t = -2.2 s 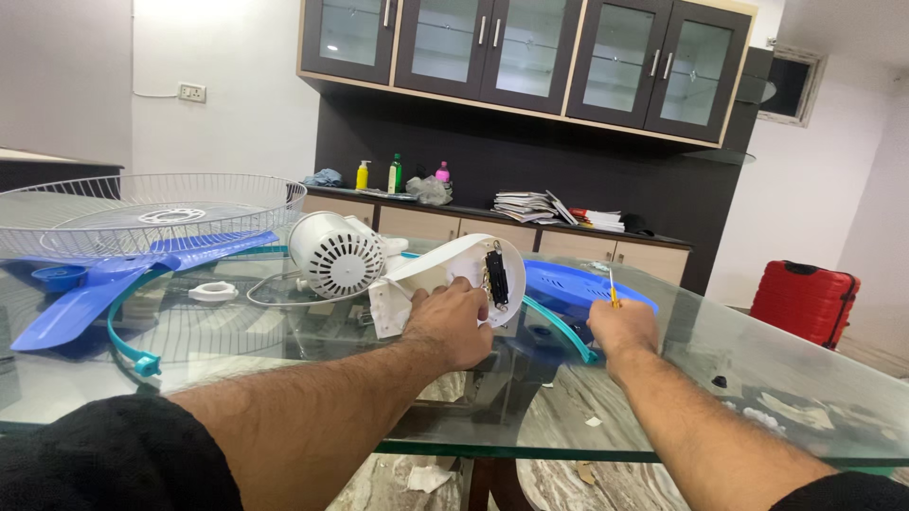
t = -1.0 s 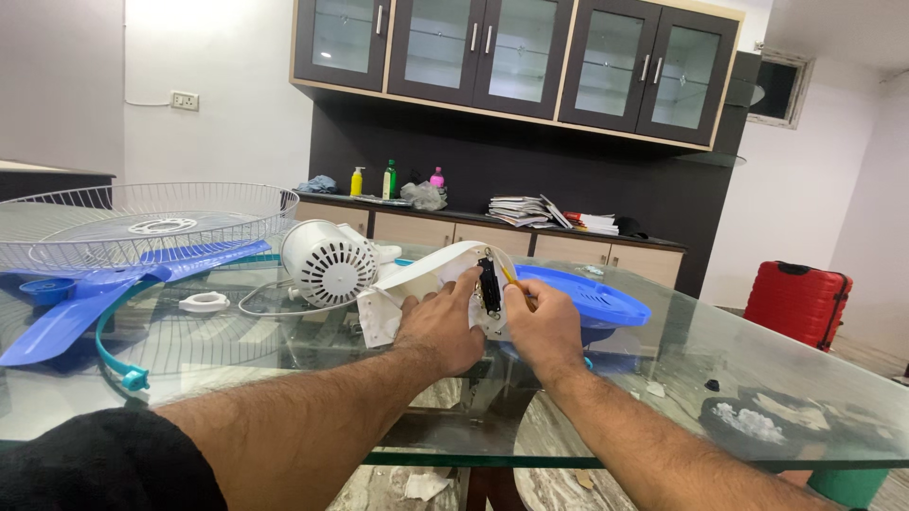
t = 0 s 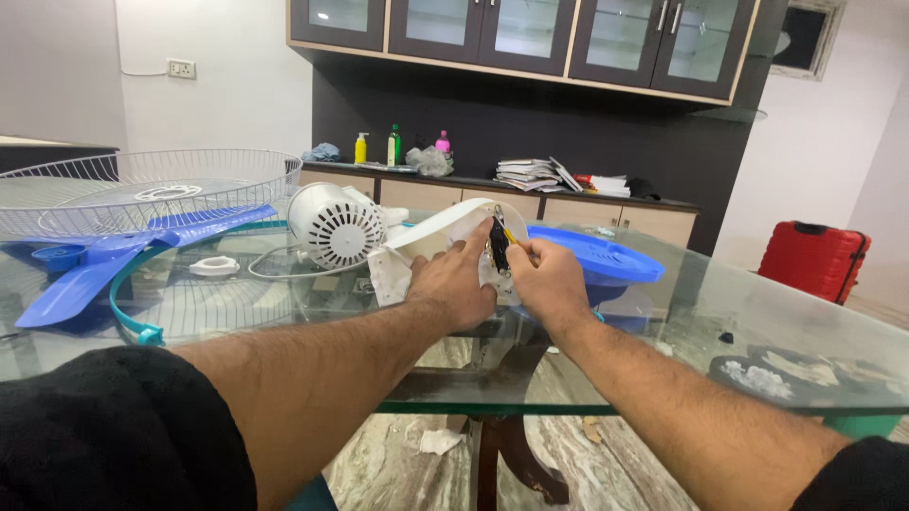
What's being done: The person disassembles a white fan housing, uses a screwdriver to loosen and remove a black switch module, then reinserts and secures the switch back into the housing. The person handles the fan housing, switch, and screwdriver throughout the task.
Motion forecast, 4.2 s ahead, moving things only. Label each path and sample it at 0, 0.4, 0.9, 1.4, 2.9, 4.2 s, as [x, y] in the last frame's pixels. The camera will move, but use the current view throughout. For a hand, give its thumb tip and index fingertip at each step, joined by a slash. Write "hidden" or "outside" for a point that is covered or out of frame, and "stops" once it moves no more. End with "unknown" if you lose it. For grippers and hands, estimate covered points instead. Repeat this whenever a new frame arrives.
right hand: [512, 250]/[512, 257] [511, 247]/[512, 254] [505, 246]/[506, 253] [517, 238]/[515, 254] [529, 217]/[505, 235] [515, 218]/[520, 228]

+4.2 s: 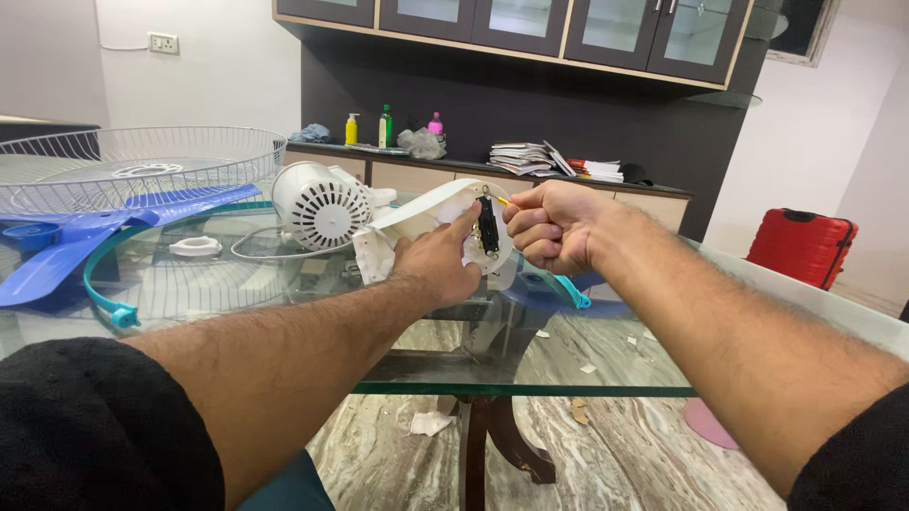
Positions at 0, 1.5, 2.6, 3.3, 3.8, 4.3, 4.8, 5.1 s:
right hand: [511, 200]/[515, 210] [504, 204]/[501, 244] [509, 208]/[510, 228] [516, 208]/[502, 241] [509, 205]/[511, 227] [506, 217]/[523, 230] [515, 208]/[510, 229] [503, 220]/[514, 242]

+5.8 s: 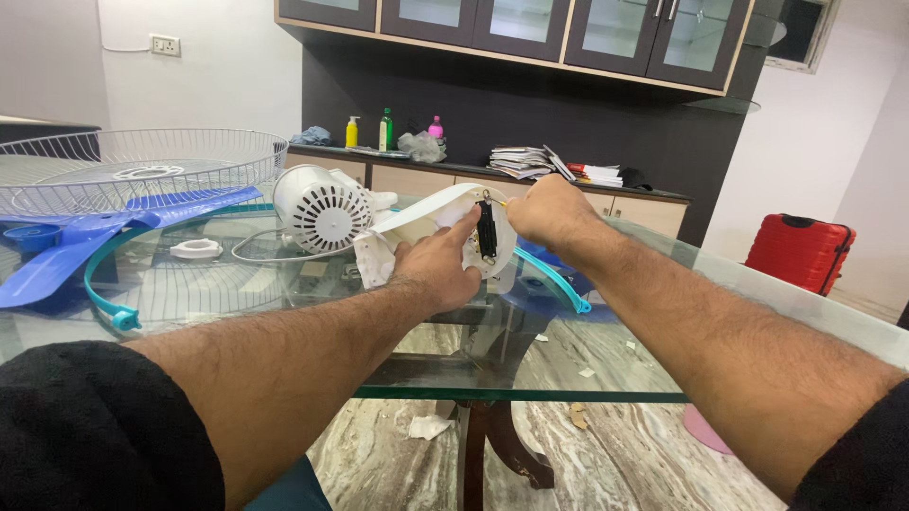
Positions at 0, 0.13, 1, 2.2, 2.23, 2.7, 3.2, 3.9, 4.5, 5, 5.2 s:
yellow-handled screwdriver: [500, 203] [500, 203] [501, 204] [504, 204] [504, 204] [503, 206] [524, 207] [526, 191] stops
right hand: [514, 208]/[529, 228] [512, 210]/[527, 226] [506, 216]/[517, 214] [513, 204]/[513, 212] [515, 207]/[514, 214] [511, 213]/[517, 217] [505, 204]/[510, 220] [504, 199]/[507, 211] [494, 199]/[499, 206] stops

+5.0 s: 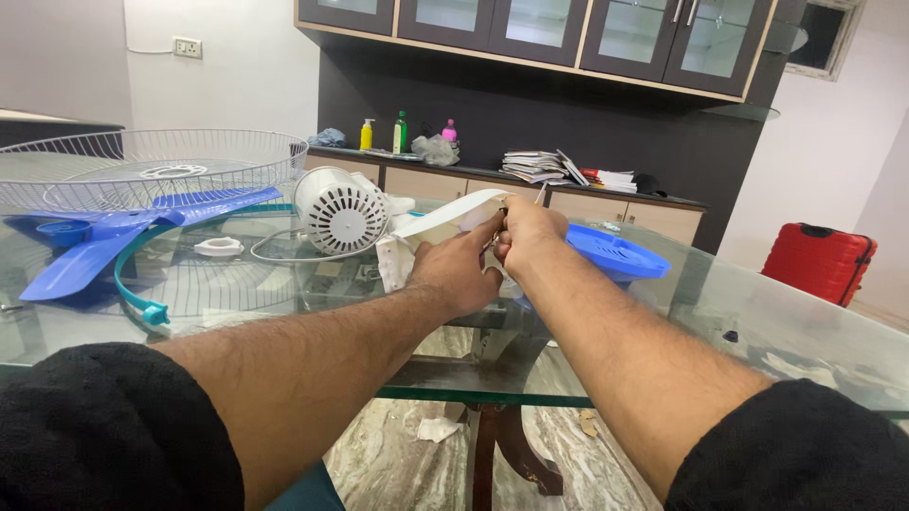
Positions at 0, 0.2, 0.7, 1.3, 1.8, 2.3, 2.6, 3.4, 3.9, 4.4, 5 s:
yellow-handled screwdriver: [540, 197] [540, 197] [545, 196] [547, 198] [508, 252] [508, 251] [547, 197] [506, 257] [508, 247] [508, 253] [509, 255]

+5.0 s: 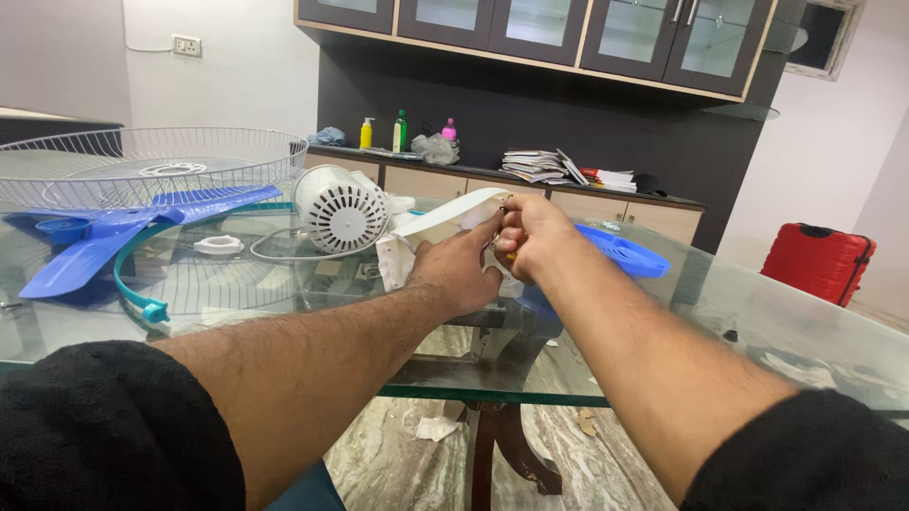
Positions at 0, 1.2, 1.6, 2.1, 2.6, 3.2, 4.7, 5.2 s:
white fan housing with motor: [432, 226] [430, 230] [430, 231] [431, 233] [429, 232] [432, 230] [397, 233] [448, 247]
yellow-handled screwdriver: [510, 255] [623, 259] [631, 241] [557, 236] [534, 246] [534, 247] [544, 249] [543, 246]
black switch module: hidden [506, 242] [506, 242] [506, 242] [503, 243] [506, 243] [529, 236] [526, 232]
left hand: [490, 277]/[498, 213] [488, 277]/[493, 215] [488, 281]/[494, 216] [487, 284]/[494, 219] [489, 280]/[486, 230] [490, 271]/[488, 234] [490, 232]/[488, 218] [440, 227]/[420, 224]
right hand: [506, 199]/[518, 212] [608, 267]/[608, 279] [610, 241]/[610, 256] [544, 240]/[549, 234] [516, 248]/[515, 252] [515, 253]/[514, 250] [514, 250]/[530, 260] [513, 248]/[528, 258]

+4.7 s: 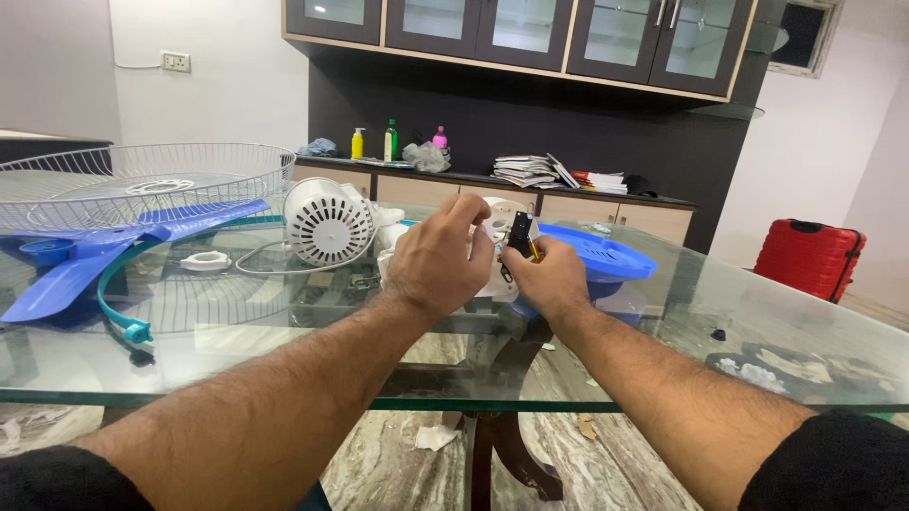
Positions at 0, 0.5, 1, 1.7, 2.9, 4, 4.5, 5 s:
white fan housing with motor: [386, 238] [438, 250] [432, 245] [425, 245] [430, 246] [431, 245] [423, 242] [423, 242]
yellow-handled screwdriver: [534, 250] [533, 247] [514, 256] [524, 263] [532, 267] [497, 271] stops
black switch module: [518, 237] [516, 233] [493, 240] [508, 249] [509, 258] [510, 250] stops
left hand: [479, 235]/[477, 221] [430, 231]/[410, 228] [423, 229]/[392, 242] [411, 226]/[381, 232] [427, 253]/[412, 243] [426, 247]/[408, 237] [415, 245]/[399, 235] [412, 249]/[398, 240]
right hand: [505, 252]/[521, 261] [503, 250]/[519, 259] [490, 268]/[506, 270] [499, 275]/[522, 277] [510, 278]/[516, 275] [484, 281]/[489, 288] [486, 288]/[486, 295] [483, 288]/[484, 295]

